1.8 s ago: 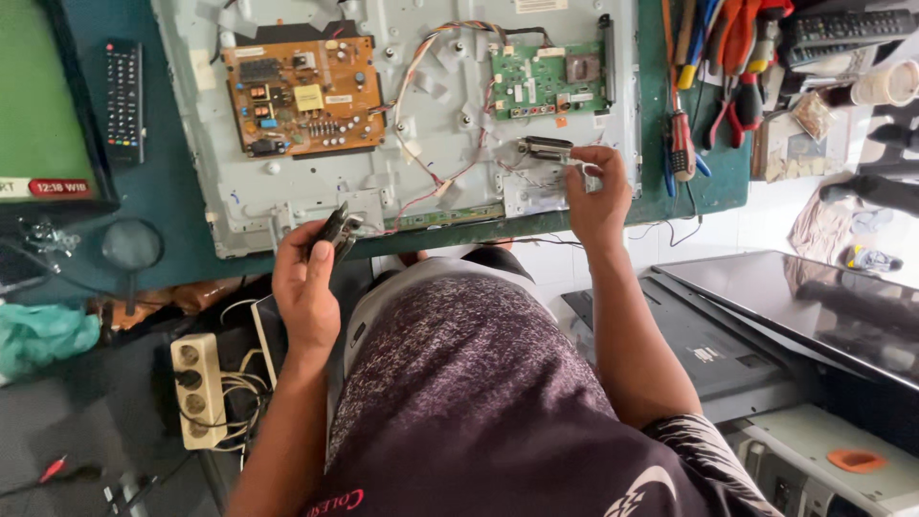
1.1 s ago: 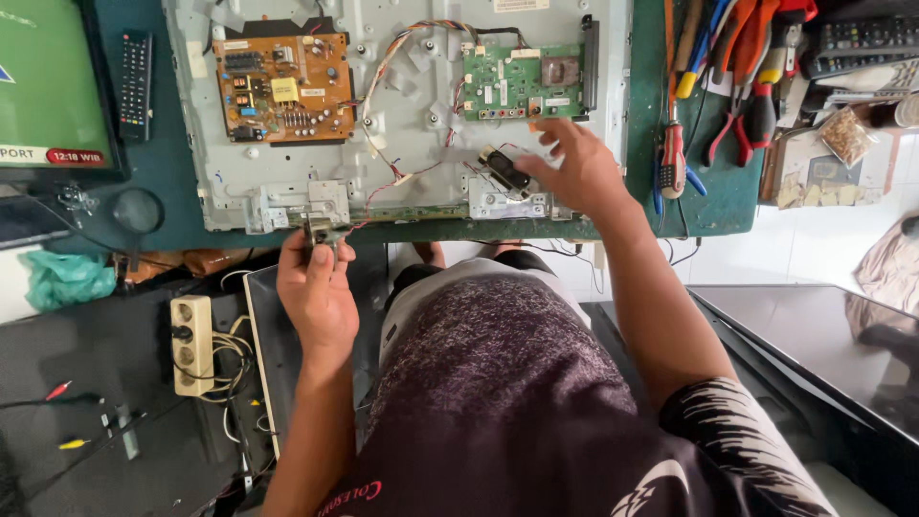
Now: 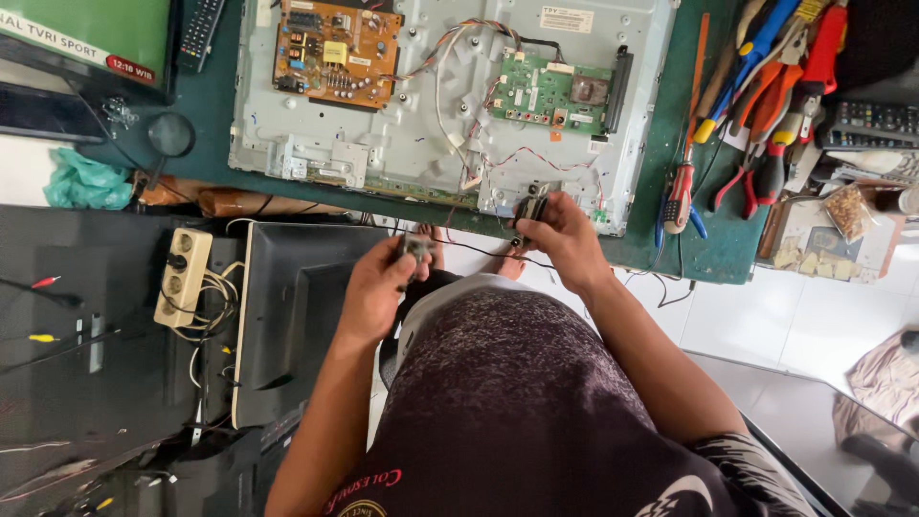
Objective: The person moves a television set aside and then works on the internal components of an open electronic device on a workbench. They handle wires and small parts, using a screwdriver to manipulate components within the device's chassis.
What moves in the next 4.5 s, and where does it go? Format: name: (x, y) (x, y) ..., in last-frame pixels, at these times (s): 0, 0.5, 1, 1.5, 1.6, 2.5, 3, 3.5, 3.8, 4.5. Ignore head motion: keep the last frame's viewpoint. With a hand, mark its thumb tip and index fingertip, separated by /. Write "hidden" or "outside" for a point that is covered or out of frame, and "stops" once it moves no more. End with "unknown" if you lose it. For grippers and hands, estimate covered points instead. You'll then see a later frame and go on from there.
small black speaker with wire: (416, 251) (418, 174) (370, 178) (361, 151) (359, 150) (359, 153) (399, 188) (366, 177) (398, 184) (347, 157)
small black speaker with wire: (531, 210) (443, 179) (388, 175) (379, 149) (377, 149) (376, 153) (417, 190) (385, 178) (416, 184) (362, 154)
left hand: (418, 261)/(424, 247) (427, 176)/(424, 172) (393, 175)/(381, 168) (384, 150)/(377, 145) (383, 149)/(377, 145) (373, 149)/(376, 145) (420, 189)/(420, 180) (388, 172)/(390, 169) (419, 187)/(420, 177) (338, 136)/(362, 140)
right hand: (521, 223)/(530, 204) (450, 204)/(458, 169) (517, 151)/(516, 142) (496, 153)/(494, 149) (494, 150)/(494, 149) (476, 191)/(480, 167) (459, 168)/(462, 158) (477, 169)/(482, 165) (437, 180)/(438, 181) (491, 143)/(495, 136)

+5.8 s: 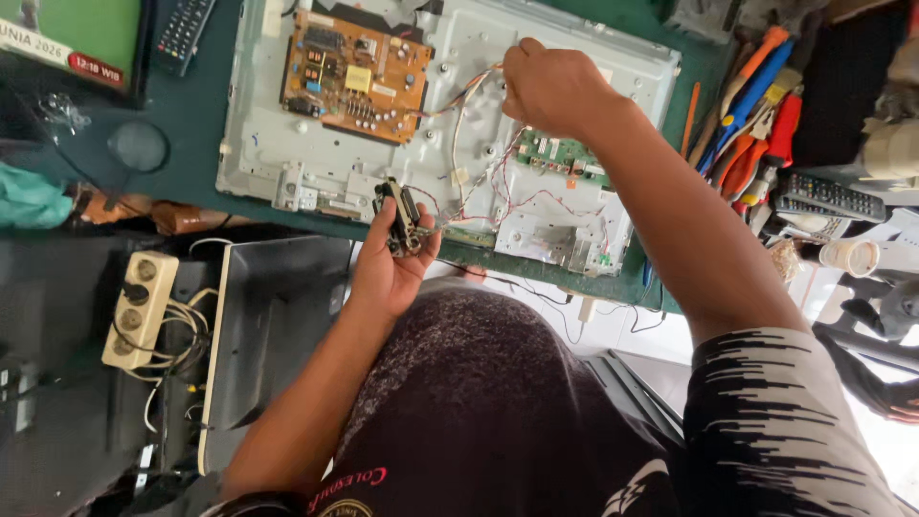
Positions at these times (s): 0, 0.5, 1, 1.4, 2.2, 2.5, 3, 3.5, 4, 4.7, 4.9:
small black speaker with wire: (392, 213) (375, 173) (536, 211) (607, 268) (594, 244) (594, 245) (592, 250) (615, 215) (563, 64) outside outside
small black speaker with wire: (408, 211) (399, 172) (559, 214) (621, 265) (610, 245) (610, 246) (609, 250) (636, 217) (588, 62) outside outside
left hand: (389, 203)/(406, 200) (385, 167)/(397, 162) (583, 233)/(549, 195) (617, 288)/(615, 257) (508, 134)/(506, 134) (519, 129)/(514, 135) (498, 115)/(491, 123) (542, 147)/(550, 145) (584, 36)/(594, 57) outside outside
right hand: (514, 91)/(522, 76) (569, 197)/(567, 195) (612, 246)/(602, 210) (591, 268)/(591, 232) (589, 254)/(594, 215) (589, 251)/(593, 215) (592, 255)/(592, 220) (601, 221)/(615, 197) (648, 208)/(652, 167) (601, 344)/(594, 341) (583, 341)/(580, 338)

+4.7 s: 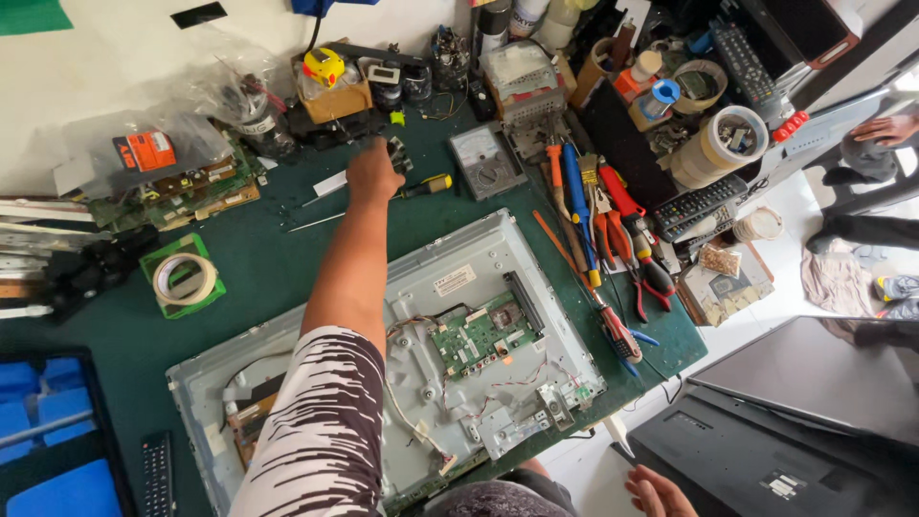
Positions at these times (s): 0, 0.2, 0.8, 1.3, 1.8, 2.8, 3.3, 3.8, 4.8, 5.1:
white cable with connector: (399, 414) (399, 414) (399, 414) (408, 441) (407, 435) (392, 400) (398, 405) (398, 403) (328, 424) (340, 415)
left hand: (401, 177)/(380, 142) (387, 172)/(375, 143) (412, 274)/(414, 265) (411, 321)/(408, 321) (391, 363)/(385, 347) (419, 445)/(408, 436) (415, 456)/(416, 445) (427, 461)/(410, 458) (336, 495)/(327, 495) (368, 491)/(335, 509)
right hand: (639, 476)/(635, 470) (626, 478)/(624, 469) (606, 436)/(597, 421) (586, 426)/(577, 413) (616, 408)/(608, 397) (615, 398)/(608, 388) (624, 407)/(616, 397) (616, 405)/(608, 395) (608, 407)/(600, 399) (619, 406)/(613, 398)

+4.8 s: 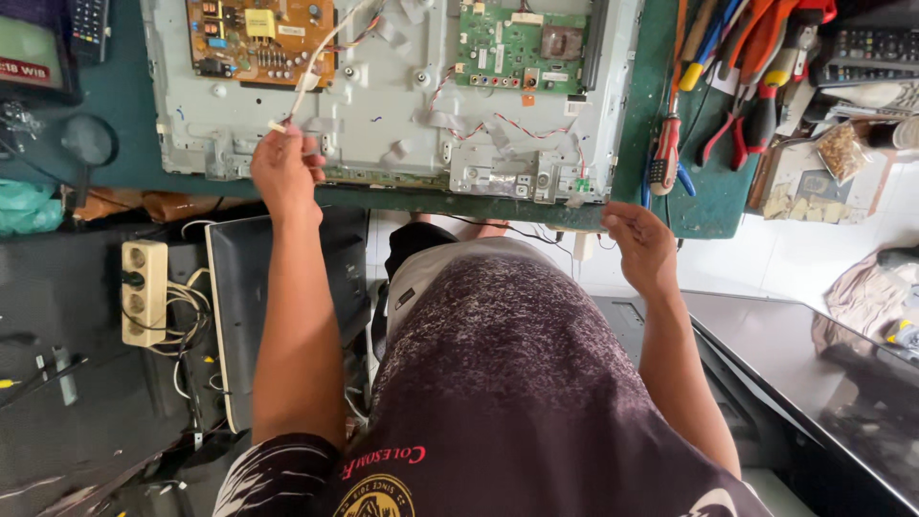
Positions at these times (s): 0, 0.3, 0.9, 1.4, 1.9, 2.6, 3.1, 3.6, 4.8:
left hand: (296, 134)/(289, 134) (329, 148)/(290, 144) (547, 206)/(564, 167) (522, 203)/(523, 168) (432, 232)/(429, 210) (407, 214)/(416, 200) (448, 197)/(443, 170) (443, 223)/(440, 191) (454, 225)/(459, 198)
right hand: (610, 220)/(608, 210) (620, 228)/(619, 219) (611, 218)/(611, 208) (583, 224)/(589, 207) (578, 223)/(580, 205) (655, 207)/(657, 198) (656, 194)/(676, 177) (634, 207)/(640, 204) (512, 228)/(520, 219)

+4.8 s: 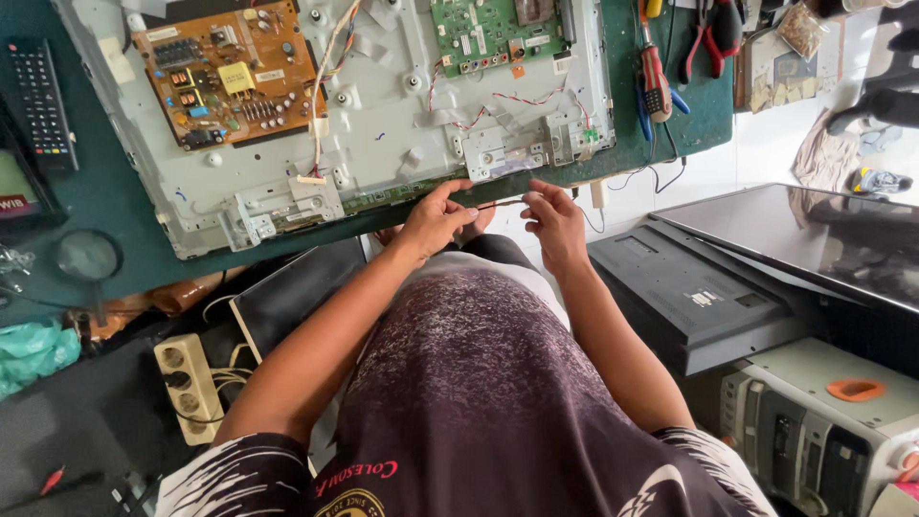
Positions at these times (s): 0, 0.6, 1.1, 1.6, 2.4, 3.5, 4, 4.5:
strip of black tape: hidden hidden hidden (461, 195) hidden (467, 192) (491, 179) (516, 179)
left hand: (474, 211)/(467, 185) (477, 193)/(468, 184) (463, 182)/(455, 186) (475, 193)/(457, 199) (472, 185)/(469, 187) (450, 194)/(459, 186) (453, 181)/(452, 181) (454, 183)/(449, 180)
right hand: (529, 196)/(532, 185) (541, 213)/(536, 203) (627, 190)/(618, 180) (623, 193)/(617, 184) (528, 178)/(518, 163) (479, 191)/(492, 191) (490, 185)/(496, 196) (525, 188)/(531, 198)

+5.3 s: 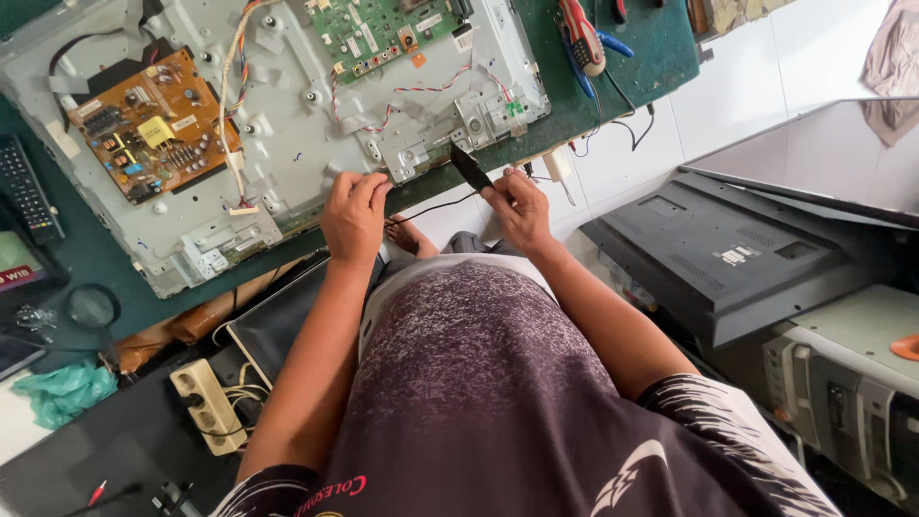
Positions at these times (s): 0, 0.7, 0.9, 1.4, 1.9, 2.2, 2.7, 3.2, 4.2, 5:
strip of black tape: (470, 168) (457, 195) (466, 165) (462, 170) (461, 173) (466, 168) (483, 165) (484, 164) (496, 164) (561, 148)
left hand: (388, 179)/(381, 177) (457, 162)/(446, 160) (452, 159)/(443, 170) (455, 170)/(449, 177) (455, 179)/(452, 179) (469, 190)/(463, 192) (435, 177)/(432, 175) (430, 173)/(427, 174) (447, 166)/(429, 166) (447, 163)/(432, 175)
right hand: (483, 185)/(494, 193) (459, 204)/(466, 202) (478, 173)/(477, 175) (463, 153)/(464, 160) (464, 159)/(467, 164) (478, 163)/(479, 170) (481, 161)/(498, 161) (489, 166)/(503, 164) (488, 168)/(510, 173) (552, 150)/(572, 163)

